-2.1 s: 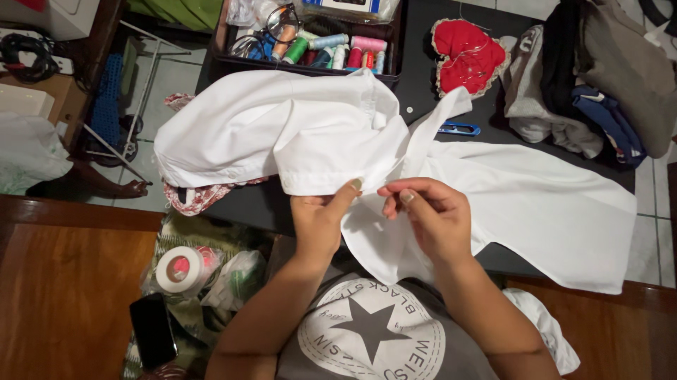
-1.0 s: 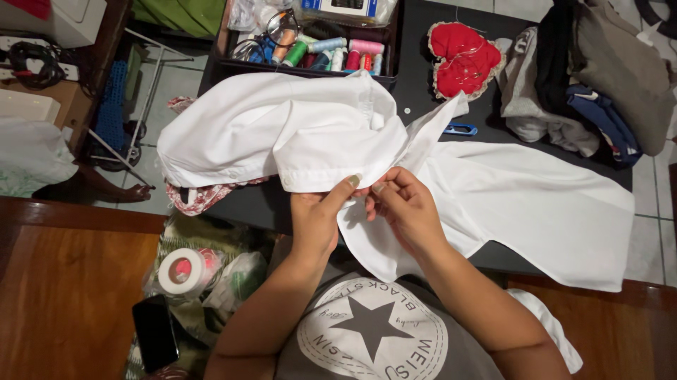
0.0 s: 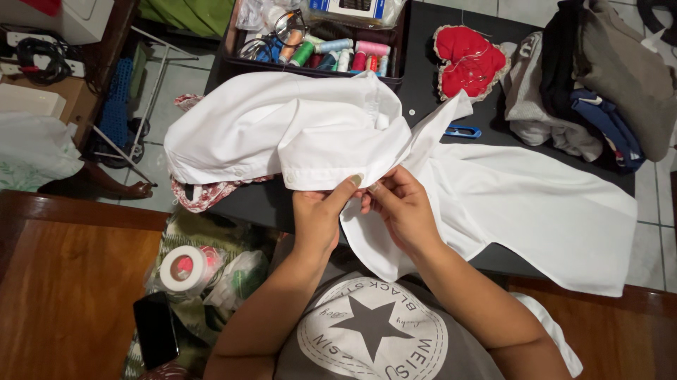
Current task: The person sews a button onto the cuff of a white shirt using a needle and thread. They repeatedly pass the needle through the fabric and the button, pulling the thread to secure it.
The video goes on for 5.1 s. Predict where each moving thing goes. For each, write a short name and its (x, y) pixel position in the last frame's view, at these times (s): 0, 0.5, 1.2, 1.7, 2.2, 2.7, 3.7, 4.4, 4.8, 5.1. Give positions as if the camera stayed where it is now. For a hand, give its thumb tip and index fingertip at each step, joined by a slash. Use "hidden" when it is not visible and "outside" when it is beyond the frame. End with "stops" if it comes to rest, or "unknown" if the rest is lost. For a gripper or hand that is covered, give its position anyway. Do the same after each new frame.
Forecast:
sewing needle with white thread: (366, 189) (367, 191) (374, 195) (374, 193) (376, 196) (375, 197) (376, 199) (385, 193) (415, 202) (428, 234)
left hand: (354, 180)/(354, 172) (356, 183)/(356, 172) (359, 186)/(360, 172) (363, 186)/(364, 175) (362, 189)/(365, 176) (364, 189)/(366, 178) (363, 191)/(364, 177) (358, 187)/(351, 166) (363, 178)/(352, 158) (343, 157)/(333, 145)
right hand: (374, 184)/(370, 179) (374, 184)/(370, 180) (379, 186)/(374, 181) (381, 187)/(378, 180) (381, 189)/(376, 182) (380, 188)/(377, 182) (380, 190)/(377, 183) (392, 196)/(389, 185) (419, 203)/(415, 202) (436, 236)/(430, 218)

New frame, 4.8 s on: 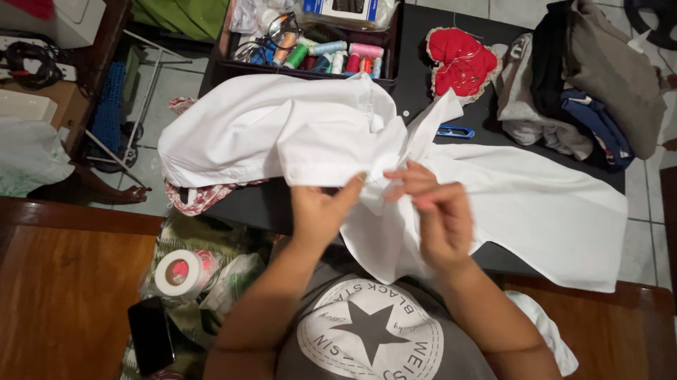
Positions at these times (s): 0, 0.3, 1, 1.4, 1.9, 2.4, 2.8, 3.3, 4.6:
sewing needle with white thread: (414, 201) (427, 233) (386, 167) (384, 178) (511, 205) (480, 193) (504, 179) (384, 187) (379, 195)
left hand: (361, 178)/(350, 159) (342, 158)/(332, 147) (360, 170)/(347, 148) (355, 166)/(339, 145) (347, 156)/(331, 139) (327, 149)/(324, 145) (352, 174)/(349, 169) (362, 185)/(360, 176) (369, 196)/(364, 181)
right hand: (418, 202)/(414, 201) (435, 235)/(428, 217) (396, 172)/(390, 165) (389, 182)/(390, 180) (531, 214)/(524, 221) (490, 198)/(488, 194) (532, 177)/(562, 156) (394, 194)/(394, 186) (387, 203)/(387, 194)

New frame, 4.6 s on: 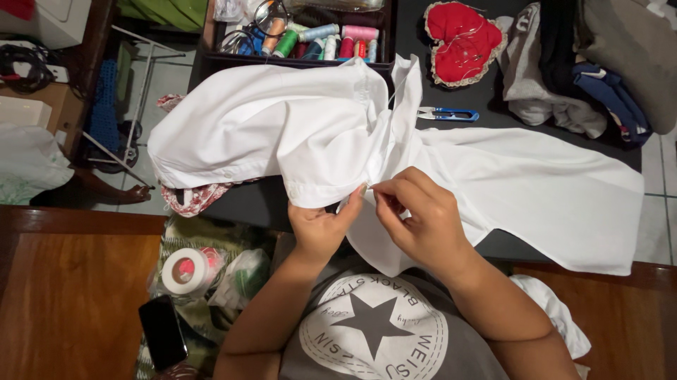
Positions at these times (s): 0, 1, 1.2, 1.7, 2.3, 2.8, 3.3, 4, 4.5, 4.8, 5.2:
sewing needle with white thread: (370, 189) (365, 184) (357, 183) (365, 187) (363, 187) (427, 176) (524, 194) (377, 169) (414, 174) (465, 163) (466, 167)
left hand: (361, 190)/(355, 175) (357, 189)/(358, 176) (343, 181)/(339, 164) (344, 182)/(351, 168) (346, 180)/(350, 169) (333, 176)/(340, 177) (333, 174)/(338, 173) (348, 181)/(356, 169) (338, 176)/(346, 175) (338, 176)/(346, 173) (342, 180)/(344, 162)
right hand: (379, 197)/(378, 188) (370, 182)/(374, 177) (389, 187)/(398, 178) (371, 178)/(359, 170) (365, 181)/(357, 171) (445, 164)/(445, 164) (598, 164)/(594, 166) (378, 175)/(379, 156) (417, 178)/(419, 176) (468, 164)/(475, 171) (472, 171)/(478, 163)

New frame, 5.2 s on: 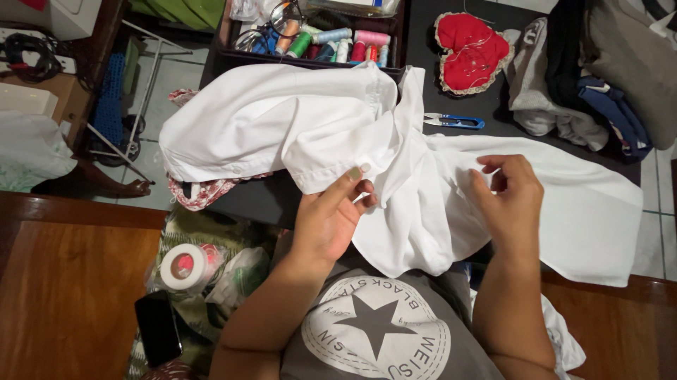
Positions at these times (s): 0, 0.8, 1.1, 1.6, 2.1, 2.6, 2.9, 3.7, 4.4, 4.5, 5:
sewing needle with white thread: (473, 169) (379, 175) (382, 177) (385, 175) (380, 175) (378, 176) (379, 175) (376, 180) (416, 167) (415, 166) (427, 163)
left hand: (351, 176)/(353, 159) (362, 185)/(362, 163) (363, 185)/(363, 162) (368, 187)/(364, 160) (370, 188)/(365, 160) (363, 185)/(359, 157) (357, 181)/(350, 156) (361, 183)/(366, 176) (369, 188)/(373, 168) (369, 189)/(373, 169) (366, 187)/(380, 183)
right hand: (478, 173)/(485, 165) (385, 180)/(388, 170) (385, 182)/(394, 168) (395, 176)/(392, 165) (387, 181)/(386, 167) (385, 182)/(384, 169) (392, 182)/(389, 169) (384, 177)/(386, 172) (413, 176)/(415, 178) (413, 176)/(413, 178) (427, 169)/(430, 173)

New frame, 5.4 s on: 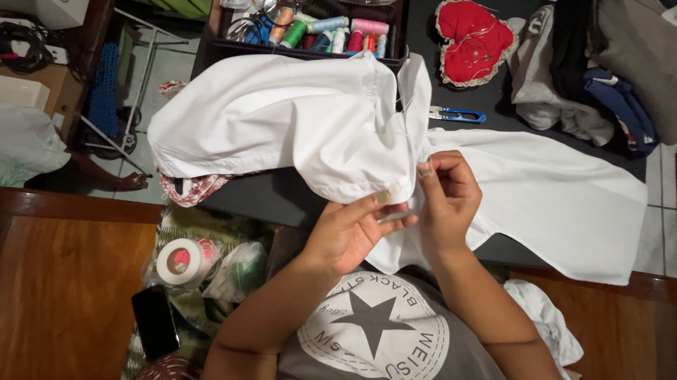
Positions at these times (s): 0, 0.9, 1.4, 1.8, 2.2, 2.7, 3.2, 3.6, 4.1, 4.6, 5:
sewing needle with white thread: (425, 160) (415, 164) (523, 133) (540, 133) (464, 223) (367, 196) (373, 194) (378, 190) (378, 192) stops
left hand: (373, 197)/(387, 182) (384, 203)/(376, 165) (305, 177)/(312, 173) (288, 174)/(295, 171) (325, 180)/(328, 156) (348, 187)/(339, 155) (354, 190)/(340, 155) (358, 191)/(344, 157) (359, 193)/(346, 160) (359, 195)/(346, 158) (359, 195)/(351, 162)
right hand: (423, 165)/(427, 172) (414, 168)/(417, 173) (526, 137)/(529, 139) (546, 134)/(545, 132) (507, 228)/(476, 217) (379, 193)/(373, 190) stops

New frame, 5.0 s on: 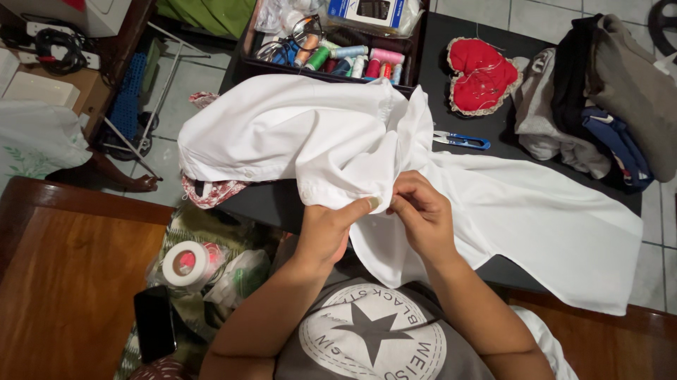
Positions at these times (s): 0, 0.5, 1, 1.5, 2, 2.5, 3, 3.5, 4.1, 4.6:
sewing needle with white thread: (389, 207) (391, 206) (390, 208) (391, 207) (395, 204) (390, 204) (379, 199) (451, 215) (417, 198) (407, 207)
left hand: (371, 204)/(365, 172) (374, 205)/(365, 174) (373, 206)/(367, 173) (374, 204)/(368, 173) (377, 205)/(364, 167) (374, 204)/(363, 171) (377, 200)/(371, 179) (348, 170)/(338, 145) (375, 186)/(369, 172) (372, 183)/(366, 173)
right hand: (390, 199)/(388, 197) (391, 199)/(389, 197) (390, 200)/(386, 196) (390, 200)/(386, 194) (395, 199)/(392, 196) (392, 201)/(392, 190) (391, 205)/(394, 197) (463, 220)/(458, 218) (425, 208)/(432, 192) (410, 208)/(410, 209)

